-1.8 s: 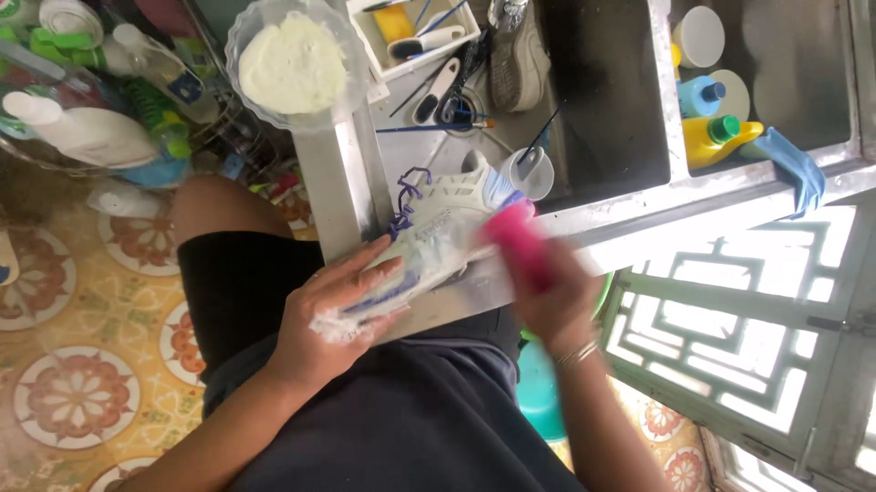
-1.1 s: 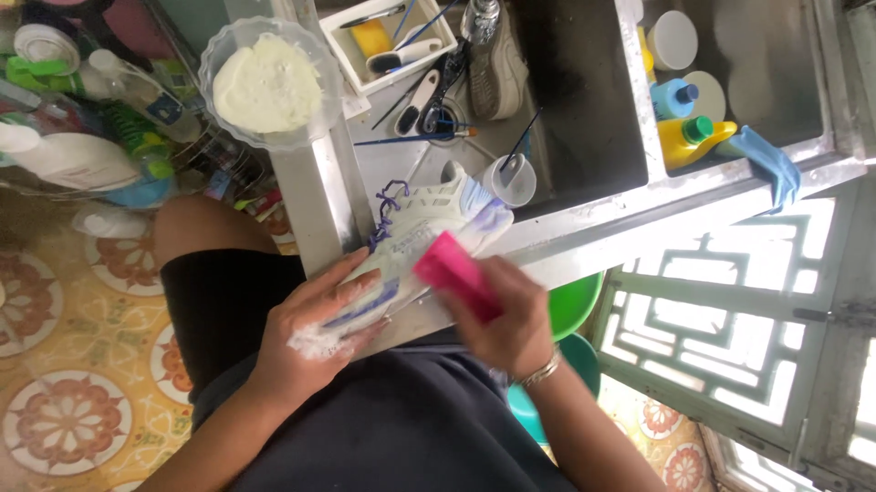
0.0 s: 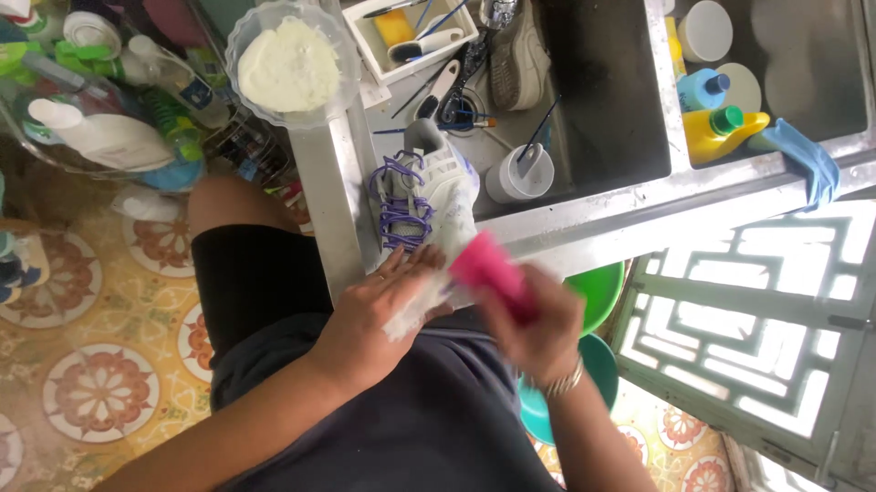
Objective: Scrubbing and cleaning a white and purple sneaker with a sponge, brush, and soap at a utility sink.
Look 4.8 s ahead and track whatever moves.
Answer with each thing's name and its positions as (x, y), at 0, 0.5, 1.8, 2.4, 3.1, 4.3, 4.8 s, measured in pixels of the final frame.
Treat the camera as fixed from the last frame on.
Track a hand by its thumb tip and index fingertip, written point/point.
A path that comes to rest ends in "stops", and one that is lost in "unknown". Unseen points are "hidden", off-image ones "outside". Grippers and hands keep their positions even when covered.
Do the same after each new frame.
white and purple sneaker: (424, 216) (421, 206) (447, 238) (460, 234) (436, 248) (561, 231) (530, 236)
pink scrub brush: (493, 273) (454, 301) (549, 251) (525, 261) (588, 257) (647, 294) (664, 288)
left hand: (429, 306)/(437, 262) (417, 309)/(436, 254) (381, 295)/(398, 244) (382, 290)/(403, 242) (516, 281)/(526, 181) (615, 302)/(659, 146) (558, 311)/(657, 172)
right hand: (476, 287)/(513, 284) (445, 306)/(468, 284) (522, 270)/(545, 267) (502, 281)/(526, 270) (596, 255)/(585, 235) (669, 280)/(690, 248) (635, 298)/(664, 259)

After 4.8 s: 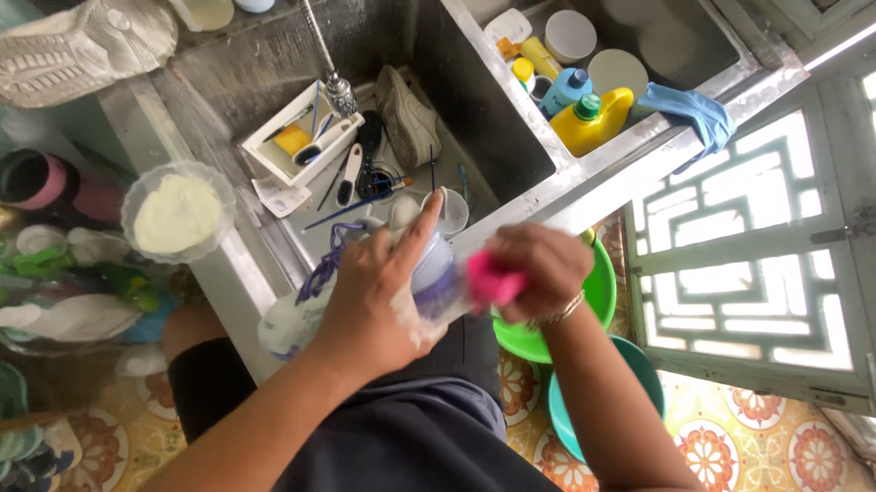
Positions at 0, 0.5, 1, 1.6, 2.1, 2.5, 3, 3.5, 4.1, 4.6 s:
white and purple sneaker: (367, 277) (357, 280) (395, 263) (309, 288) (286, 313) (291, 312) (293, 304) (297, 303) (267, 345) (261, 352)
pink scrub brush: (493, 280) (459, 336) (468, 293) (345, 366) (396, 285) (355, 294) (335, 324) (328, 338) (356, 296) (372, 253)
left hand: (437, 329)/(433, 193) (461, 318)/(443, 203) (415, 323)/(373, 212) (356, 345)/(271, 286) (291, 392)/(209, 313) (291, 400)/(229, 342) (294, 399)/(230, 341) (297, 399)/(235, 345) (240, 450)/(193, 372) (235, 454)/(188, 363)
right hand: (468, 297)/(488, 255) (472, 310)/(482, 285) (461, 290)/(480, 262) (346, 362)/(355, 329) (390, 303)/(410, 246) (348, 329)/(339, 299) (331, 351)/(332, 312) (334, 345)/(329, 320) (356, 301)/(362, 289) (362, 285)/(372, 274)

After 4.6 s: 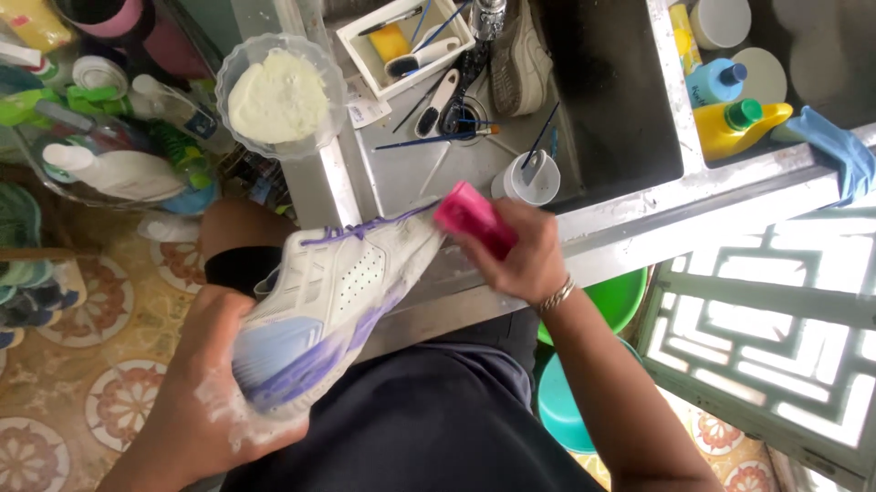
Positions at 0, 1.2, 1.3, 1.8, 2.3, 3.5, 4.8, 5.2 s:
white and purple sneaker: (342, 301) (329, 302) (327, 301) (319, 300) (443, 262) (439, 268) (446, 264) (463, 265)
pink scrub brush: (475, 221) (462, 230) (473, 210) (438, 246) (569, 196) (543, 289) (568, 279) (620, 255)
left hand: (300, 400)/(269, 295) (281, 400)/(249, 319) (277, 396)/(246, 313) (274, 399)/(240, 310) (383, 373)/(349, 253) (587, 321)/(596, 246) (563, 318)/(591, 245) (570, 314)/(588, 245)
right hand: (455, 253)/(468, 244) (448, 264)/(453, 231) (463, 230)/(475, 221) (433, 275)/(443, 245) (566, 232)/(554, 164) (560, 307)/(580, 267) (580, 302)/(603, 271) (634, 274)/(659, 242)

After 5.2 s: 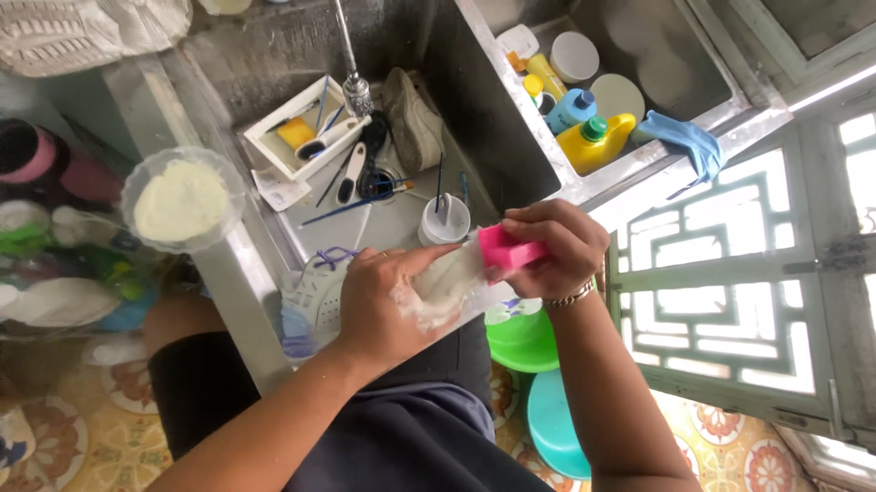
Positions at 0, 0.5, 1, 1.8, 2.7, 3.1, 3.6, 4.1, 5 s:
white and purple sneaker: (353, 290) (339, 294) (368, 286) (378, 300) (415, 281) (400, 367) (327, 330) (330, 329) (287, 319)
pink scrub brush: (509, 251) (439, 306) (487, 239) (465, 251) (317, 208) stops
white brush with black grip: (443, 208) (443, 208) (443, 208) (443, 208) (443, 208) (443, 208) (443, 208) (449, 206) (421, 170)
left hand: (459, 310)/(456, 248) (460, 311)/(449, 240) (452, 305)/(440, 240) (429, 324)/(408, 251) (345, 259)/(345, 225) (319, 359)/(337, 328) (301, 361)/(312, 343) (277, 356)/(302, 338) (241, 345)/(256, 335)
right hand: (493, 261)/(507, 231) (452, 293)/(469, 276) (465, 242)/(497, 204) (441, 272)/(458, 236) (424, 327)/(449, 251) (439, 340)/(425, 296) (454, 207)/(470, 190) (463, 208)/(471, 200) (430, 186)/(440, 171)

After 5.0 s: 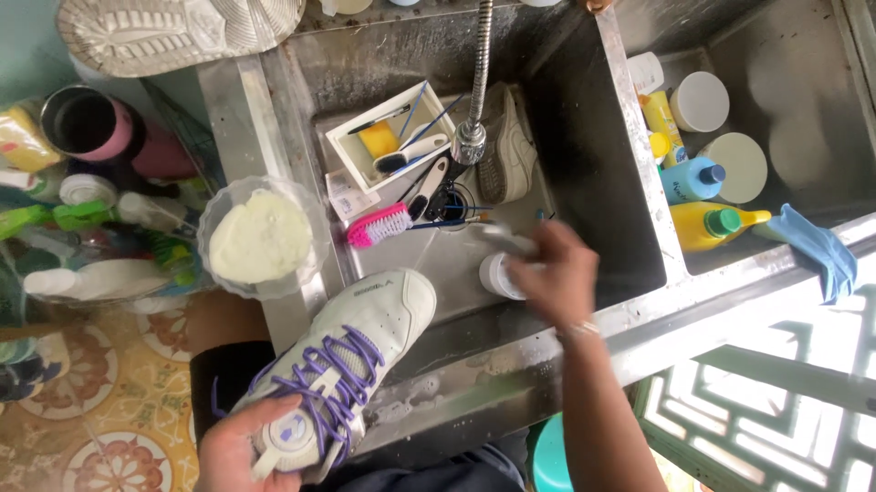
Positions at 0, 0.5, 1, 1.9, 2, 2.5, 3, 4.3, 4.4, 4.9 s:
white and purple sneaker: (335, 369) (344, 378) (324, 366) (344, 375) (345, 372) (350, 350) (353, 383) (349, 395) (349, 393) (351, 387)
orange-handled brush with white head: hidden hidden hidden hidden (424, 218) (507, 236) (521, 265) (431, 353) (405, 400) (427, 362)
white brush with black grip: (509, 241) (403, 247) stops
left hand: (287, 398)/(301, 378) (298, 455)/(310, 421) (267, 410)/(282, 403) (314, 445)/(315, 405) (318, 439)/(317, 403) (311, 355)/(334, 337) (324, 378)/(358, 352) (269, 365)/(361, 335) (260, 364)/(354, 325) (231, 379)/(355, 331)
right hand: (513, 256)/(529, 243) (429, 157)/(427, 144) (441, 183)/(434, 170) (429, 220)/(432, 211) (426, 221)/(434, 219) (513, 257)/(515, 233) (529, 268)/(529, 259) (434, 364)/(439, 345) (406, 415)/(409, 390) (418, 377)/(428, 364)

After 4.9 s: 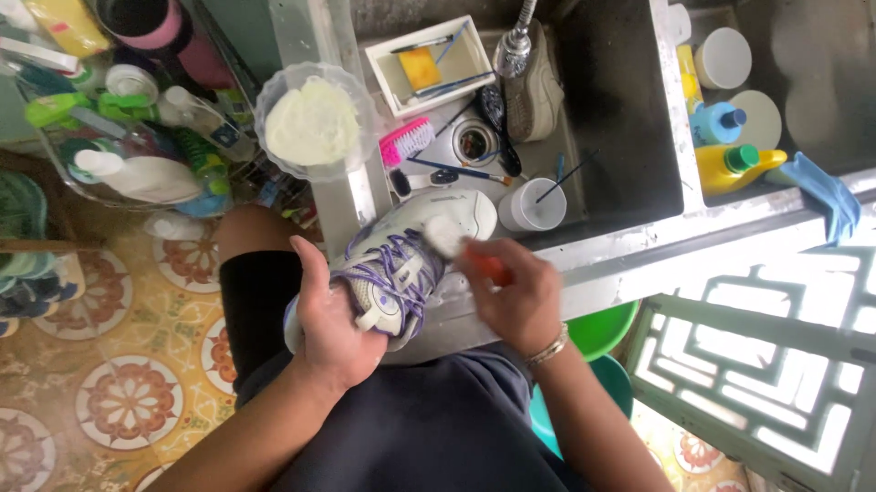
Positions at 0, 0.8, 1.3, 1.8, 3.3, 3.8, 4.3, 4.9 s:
white and purple sneaker: (397, 267) (391, 259) (386, 254) (406, 262) (440, 271) (432, 268) stops
orange-handled brush with white head: (468, 251) (530, 211) (546, 208) (591, 178) (576, 241) (548, 243) (502, 248) (501, 255)
left hand: (292, 235)/(400, 221) (307, 223)/(382, 219) (317, 227)/(370, 218) (376, 256)/(401, 245) (483, 354)/(484, 291) (483, 358)/(478, 295) (482, 352)/(479, 295) (484, 350)/(488, 295)
right hand: (459, 266)/(469, 252) (528, 208)/(541, 207) (546, 203)/(550, 201) (593, 187)/(597, 181) (570, 242)/(576, 239) (541, 253)/(545, 247) (508, 267)/(503, 246) (514, 269)/(505, 250)

